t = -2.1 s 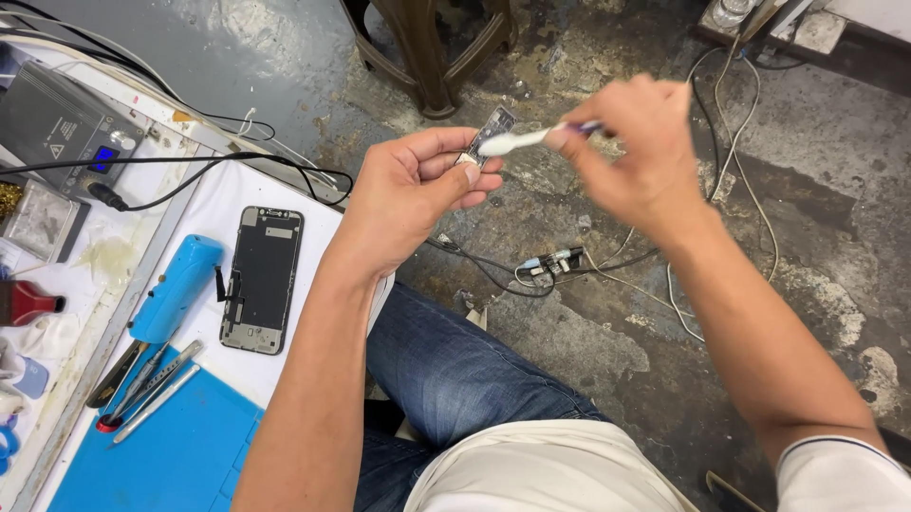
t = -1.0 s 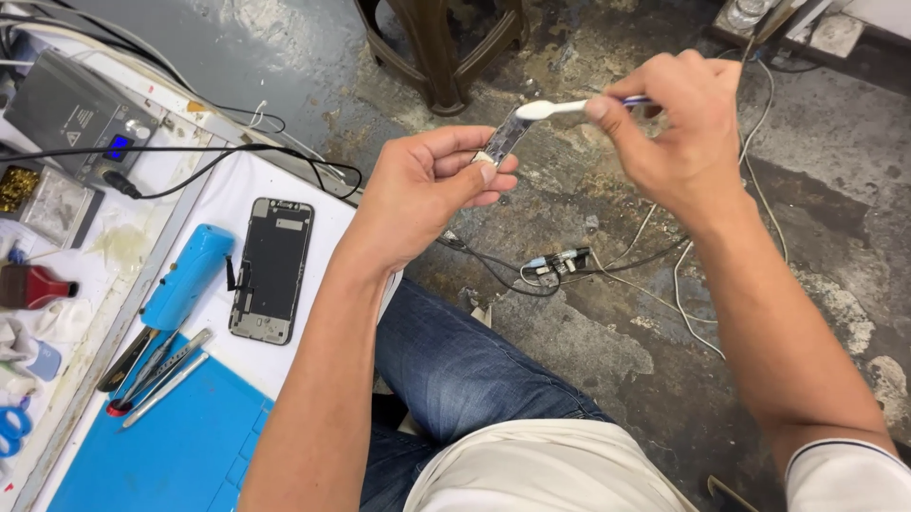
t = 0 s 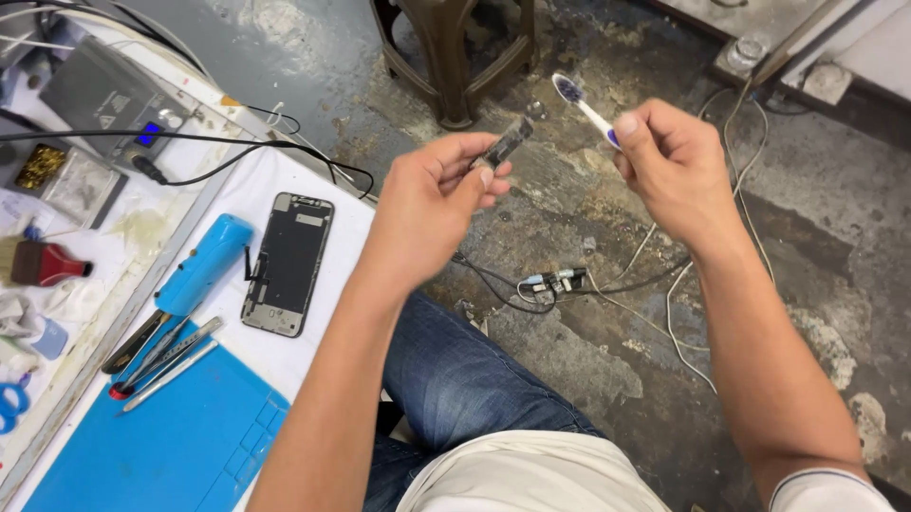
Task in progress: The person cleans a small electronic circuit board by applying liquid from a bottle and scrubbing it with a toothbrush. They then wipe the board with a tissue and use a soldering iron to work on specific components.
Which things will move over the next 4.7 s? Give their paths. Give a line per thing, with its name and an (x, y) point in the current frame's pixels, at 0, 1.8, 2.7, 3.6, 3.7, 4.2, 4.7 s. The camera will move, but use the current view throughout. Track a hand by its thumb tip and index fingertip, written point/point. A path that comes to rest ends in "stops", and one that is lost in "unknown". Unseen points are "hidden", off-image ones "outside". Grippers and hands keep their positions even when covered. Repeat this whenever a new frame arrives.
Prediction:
small circuit board: (504, 145) (160, 452) (149, 468) (141, 495) (140, 488) (142, 473) (138, 483)
white and purple toothbrush: (605, 128) hidden (206, 418) (188, 450) (189, 429) (185, 398) (178, 419)
crumpled white tissue: hidden outside (187, 421) (170, 458) (169, 436) (186, 412) (173, 431)
left hand: (487, 175)/(498, 143) (185, 474)/(151, 460) (175, 507)/(162, 491) outside/(149, 502) outside/(152, 500) outside/(160, 498) outside/(152, 501)
right hand: (618, 114)/(618, 154) outside (193, 425)/(193, 418) (183, 443)/(170, 448) (184, 436)/(180, 433) (182, 409)/(189, 401) (177, 433)/(169, 420)

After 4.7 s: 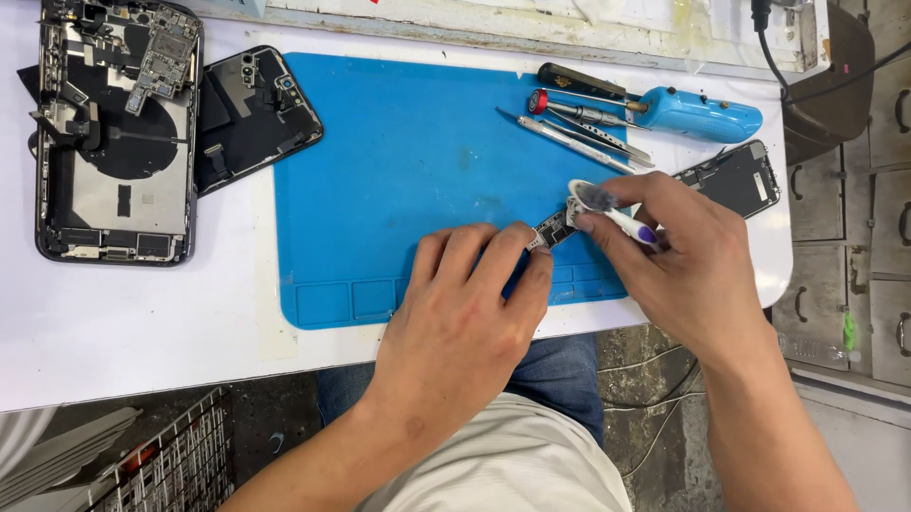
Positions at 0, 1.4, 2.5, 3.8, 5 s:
white and purple toothbrush: (623, 222) (706, 198) (629, 230) (601, 217) (746, 263)
crumpled white tissue: (574, 212) (643, 187) (562, 228) hidden (605, 265)
left hand: (528, 272)/(537, 255) (525, 274)/(534, 259) (553, 276)/(554, 250) (546, 270)/(558, 255) (558, 251)/(549, 220)
right hand: (583, 220)/(593, 204) (650, 190)/(655, 173) (603, 236)/(594, 214) (585, 214)/(586, 216) (658, 258)/(658, 257)

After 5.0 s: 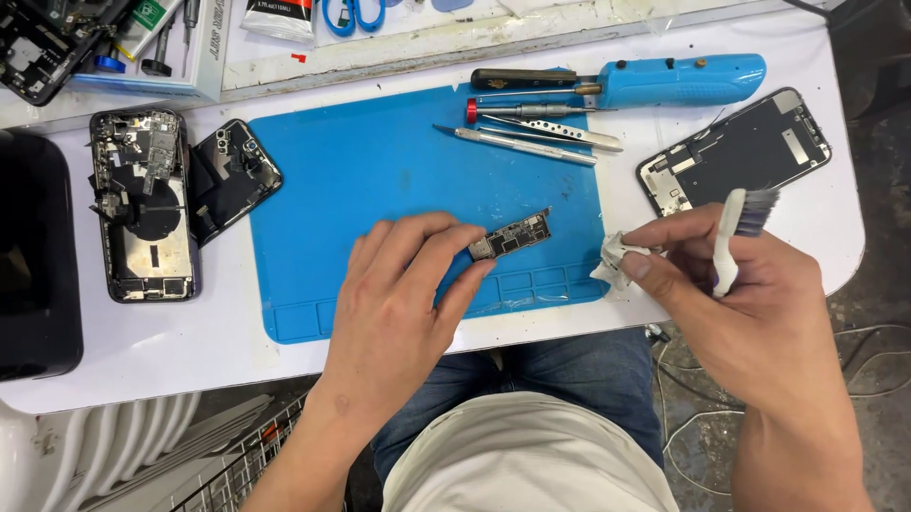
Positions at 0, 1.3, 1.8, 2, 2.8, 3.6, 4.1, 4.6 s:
small circuit board: (512, 236) (518, 235) (523, 233) (520, 231) (494, 222) stops
white and purple toothbrush: (726, 256) hidden outside outside outside outside outside outside
crumpled white tissue: (615, 260) outside stops
flux syringe with green label: hidden outside outside outside outside outside (515, 131) (514, 123)
left hand: (487, 264)/(477, 234) (484, 277)/(467, 252) (481, 276)/(474, 248) (482, 275)/(474, 250) (395, 22)/(403, 1) outside (509, 194)/(513, 145) (501, 177)/(523, 124)
right hand: (628, 256)/(628, 255) outside outside outside (565, 98)/(550, 74) outside outside outside

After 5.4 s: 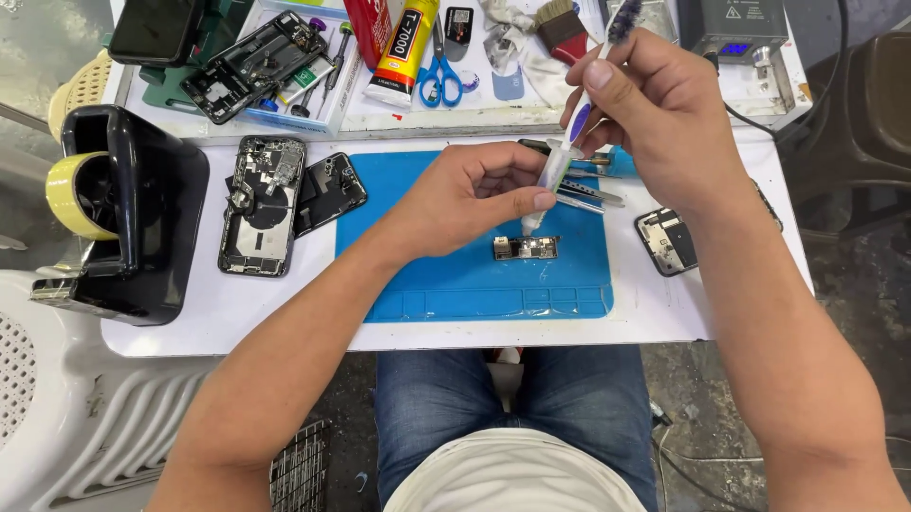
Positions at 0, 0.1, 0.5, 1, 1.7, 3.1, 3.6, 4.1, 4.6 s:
white and purple toothbrush: (591, 92) (589, 95) (574, 119) (567, 129) (570, 142) (568, 132) stops
flux syringe with green label: (548, 182) (547, 183) (550, 198) (544, 205) stops
left hand: (550, 201)/(562, 181) (551, 201)/(563, 180) (550, 219)/(561, 197) (546, 220)/(553, 205) (548, 228)/(554, 212) stops
right hand: (594, 72)/(579, 82) (592, 74)/(578, 83) (573, 101)/(569, 111) (563, 110)/(565, 122) (569, 131)/(569, 135) (562, 122)/(562, 132) stops

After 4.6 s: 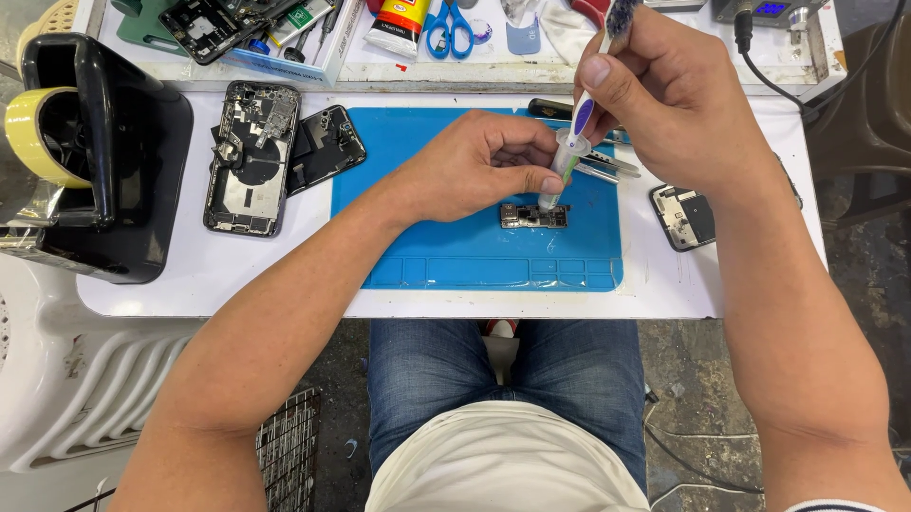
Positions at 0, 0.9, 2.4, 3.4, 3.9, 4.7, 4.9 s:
white and purple toothbrush: (594, 82) (591, 81) (607, 68) (599, 83) (601, 80) (595, 88) (594, 88)
left hand: (563, 185)/(568, 177) (558, 185)/(567, 175) (573, 178)/(585, 161) (573, 187)/(577, 176) (573, 186)/(580, 174) (572, 194)/(578, 183) (572, 194)/(580, 182)
right hand: (588, 65)/(588, 84) (588, 60)/(589, 79) (609, 47)/(608, 70) (594, 61)/(595, 82) (599, 59)/(595, 82) (593, 69)/(590, 87) (592, 68)/(590, 86)

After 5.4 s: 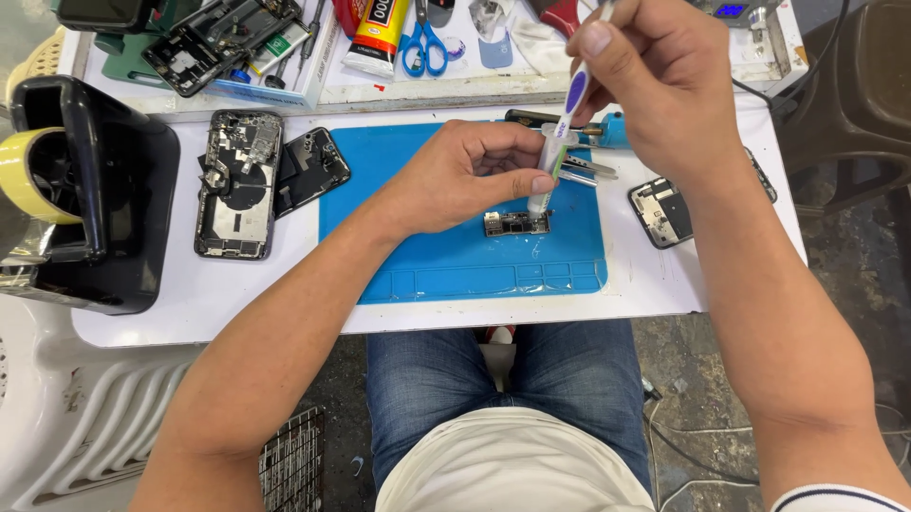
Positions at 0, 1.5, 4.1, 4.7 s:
white and purple toothbrush: (587, 64) (579, 43) (579, 43) hidden
flux syringe with green label: (548, 168) (450, 48) (450, 48) hidden
left hand: (549, 185)/(566, 159) (481, 237)/(487, 205) (484, 228)/(498, 207) (497, 229)/(502, 214)
right hand: (594, 34)/(586, 57) (858, 1)/(860, 19) unknown

